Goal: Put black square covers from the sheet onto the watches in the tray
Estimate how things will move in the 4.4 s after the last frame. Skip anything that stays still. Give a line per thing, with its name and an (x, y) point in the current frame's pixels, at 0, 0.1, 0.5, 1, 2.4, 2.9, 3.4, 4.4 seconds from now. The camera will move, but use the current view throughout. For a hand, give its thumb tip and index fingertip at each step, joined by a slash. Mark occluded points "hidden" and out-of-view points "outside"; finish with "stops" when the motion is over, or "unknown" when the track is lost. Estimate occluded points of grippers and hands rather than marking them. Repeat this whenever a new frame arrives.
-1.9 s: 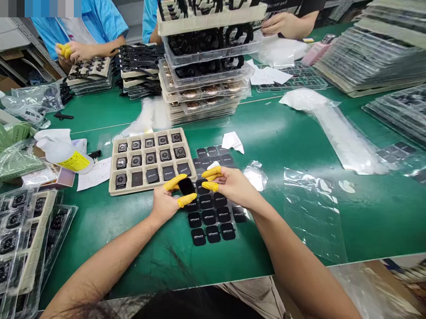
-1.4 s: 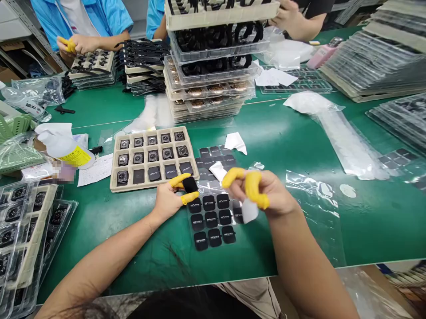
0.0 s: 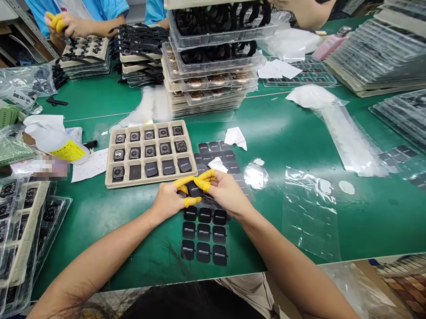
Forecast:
black square smartwatch body: (193, 190) (194, 189) (193, 189) (194, 189) (162, 164) hidden hidden (134, 171)
black square smartwatch body: (118, 174) (118, 174) (118, 174) (118, 174) (118, 174) (124, 174) (131, 175) (192, 184)
black square cover with white logo: (194, 189) (195, 188) (194, 188) (194, 188) (162, 163) hidden hidden (134, 170)
left hand: (198, 200)/(196, 179) (198, 200)/(196, 179) (198, 199)/(196, 179) (199, 200)/(196, 178) (190, 191)/(194, 192) (192, 194)/(196, 190) (192, 192)/(193, 190) (198, 196)/(193, 176)
right hand: (193, 184)/(198, 181) (194, 184)/(198, 181) (193, 184)/(199, 182) (193, 182)/(197, 181) (156, 161)/(159, 158) (109, 176)/(116, 172) (137, 173)/(135, 168) (247, 159)/(250, 154)

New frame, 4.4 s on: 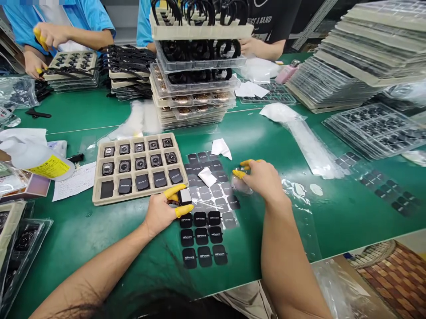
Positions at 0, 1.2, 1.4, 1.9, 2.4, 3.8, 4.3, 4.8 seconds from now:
small folded white wipe: (207, 176) (184, 193) (182, 202) (209, 174) stops
black square cover with white logo: hidden hidden hidden hidden hidden (198, 180) (187, 200) (188, 201)
left hand: (191, 207)/(185, 188) (189, 207)/(185, 187) (190, 209)/(185, 187) (190, 207)/(183, 186) (193, 212)/(190, 196) (193, 211)/(187, 189) stops
right hand: (233, 168)/(235, 164) (186, 190)/(186, 191) (187, 191)/(184, 193) (200, 196)/(192, 195) (198, 191)/(192, 191) (201, 178)/(203, 178) (190, 198)/(192, 197) (190, 198)/(193, 196)

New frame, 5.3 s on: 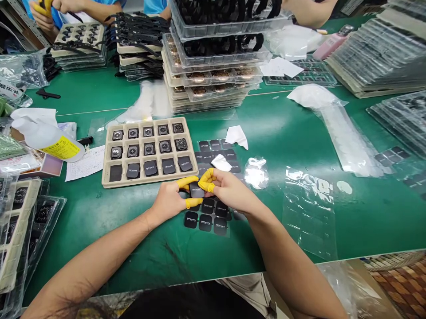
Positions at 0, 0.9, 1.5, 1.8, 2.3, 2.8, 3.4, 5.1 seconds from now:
black square smartwatch body: (196, 191) (197, 190) (197, 190) (197, 190) (197, 190) (197, 190) (196, 190) (144, 171)
black square cover with white logo: (197, 191) (197, 190) (197, 190) (197, 190) (196, 189) (197, 189) (197, 190) (144, 171)
left hand: (198, 201)/(199, 179) (198, 201)/(199, 179) (199, 201)/(198, 179) (198, 201)/(198, 179) (198, 201)/(198, 180) (198, 201)/(198, 179) (198, 200)/(197, 179) (193, 192)/(193, 189)
right hand: (201, 189)/(202, 185) (202, 190)/(202, 185) (204, 189)/(202, 185) (203, 189)/(202, 185) (199, 188)/(203, 185) (200, 188)/(203, 185) (204, 190)/(203, 184) (144, 168)/(143, 164)

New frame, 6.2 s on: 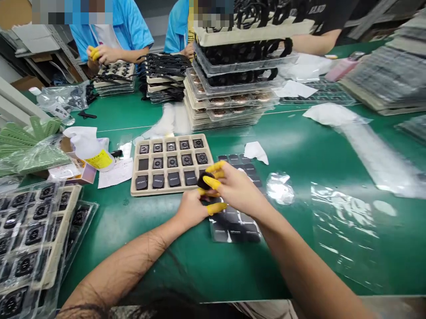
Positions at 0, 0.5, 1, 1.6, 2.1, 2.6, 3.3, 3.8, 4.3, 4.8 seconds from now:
black square smartwatch body: (204, 180) (218, 198) (219, 200) (217, 196) (217, 197) (217, 196) (216, 196) (213, 193) (210, 190) (210, 189)
small folded white wipe: (242, 178) (242, 178) (242, 178) (238, 178) (223, 198) (225, 196) (243, 177) hidden hidden hidden
clear sheet of black square covers: (233, 222) (233, 222) (233, 222) (233, 222) (233, 222) (233, 222) (233, 222) (233, 222) (231, 206) (228, 204)
left hand: (223, 208)/(219, 197) (226, 210)/(217, 186) (227, 214)/(220, 191) (226, 210)/(219, 188) (225, 210)/(218, 189) (225, 212)/(219, 189) (224, 208)/(215, 188) (220, 204)/(211, 184) (218, 202)/(207, 182) (220, 199)/(206, 180)
right hand: (199, 179)/(199, 174) (221, 196)/(217, 195) (229, 197)/(226, 197) (245, 176)/(239, 174) (221, 198)/(221, 198) (222, 195)/(224, 194) (242, 174)/(241, 175) (240, 193)/(235, 176) (242, 185)/(237, 180) (241, 181)/(241, 179)

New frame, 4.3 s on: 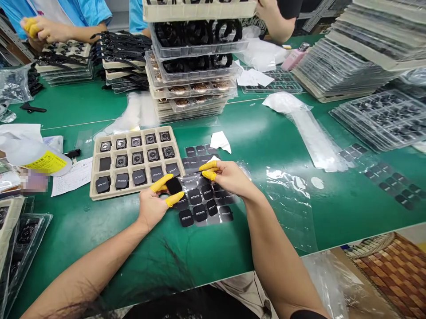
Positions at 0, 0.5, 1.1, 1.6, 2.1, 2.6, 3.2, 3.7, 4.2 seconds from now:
black square smartwatch body: (174, 185) (173, 184) (182, 192) (182, 193) (182, 192) (182, 191) (180, 194) (105, 167) (105, 163)
clear sheet of black square covers: (196, 198) (195, 196) (199, 212) stops
black square cover with white logo: hidden hidden (185, 192) (183, 192) (182, 192) (182, 191) (180, 193) (105, 166) (105, 162)
left hand: (181, 196)/(172, 177) (182, 193)/(172, 175) (186, 202)/(182, 182) (186, 203)/(184, 182) (185, 203)/(184, 182) (186, 203)/(183, 183) (172, 186)/(179, 186) unknown
right hand: (204, 176)/(201, 172) (202, 173)/(203, 171) (183, 190)/(188, 185) (179, 190)/(186, 185) (179, 190)/(185, 185) (181, 191)/(182, 180) (179, 193)/(178, 183) (100, 160)/(103, 158) (125, 161)/(124, 156)

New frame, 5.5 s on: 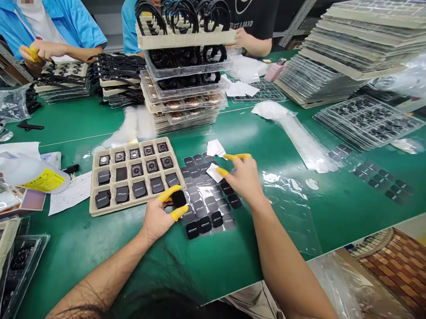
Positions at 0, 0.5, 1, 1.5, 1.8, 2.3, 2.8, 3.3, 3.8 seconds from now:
small folded white wipe: (215, 173) (185, 192) (180, 207) (196, 176) stops
right hand: (225, 169)/(226, 160) (185, 195)/(186, 197) (180, 203)/(182, 204) (198, 194)/(194, 186) (201, 194)/(196, 190) (199, 198)/(194, 187) (199, 191)/(194, 186) (198, 189)/(197, 189) (198, 195)/(197, 189)

